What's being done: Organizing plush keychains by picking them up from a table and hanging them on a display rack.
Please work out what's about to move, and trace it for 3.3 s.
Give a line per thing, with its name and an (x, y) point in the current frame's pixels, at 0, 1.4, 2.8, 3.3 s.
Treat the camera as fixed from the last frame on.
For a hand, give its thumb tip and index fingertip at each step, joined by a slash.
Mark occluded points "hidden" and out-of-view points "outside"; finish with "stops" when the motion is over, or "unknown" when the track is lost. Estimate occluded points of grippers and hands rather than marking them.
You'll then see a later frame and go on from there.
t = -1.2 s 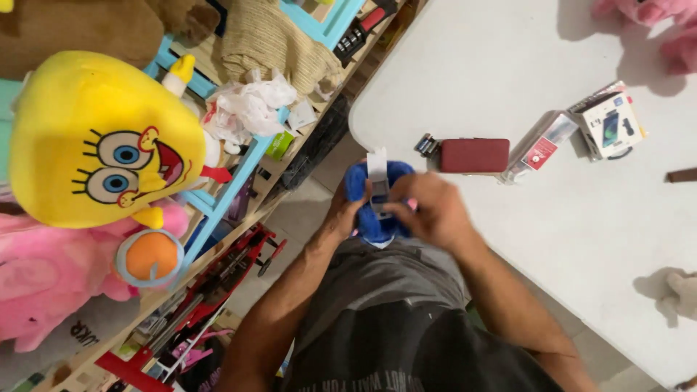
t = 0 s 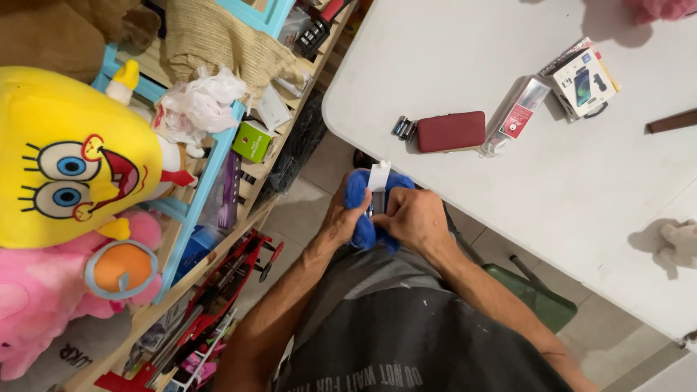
blue plush toy with white battery compartment: (374, 208) (363, 209) (365, 212) (361, 215)
left hand: (372, 186)/(367, 167) (366, 173)/(358, 166) (371, 187)/(356, 180) (369, 193)/(358, 183)
right hand: (374, 219)/(391, 216) (372, 199)/(370, 194) (366, 239)/(374, 225) (364, 239)/(365, 191)

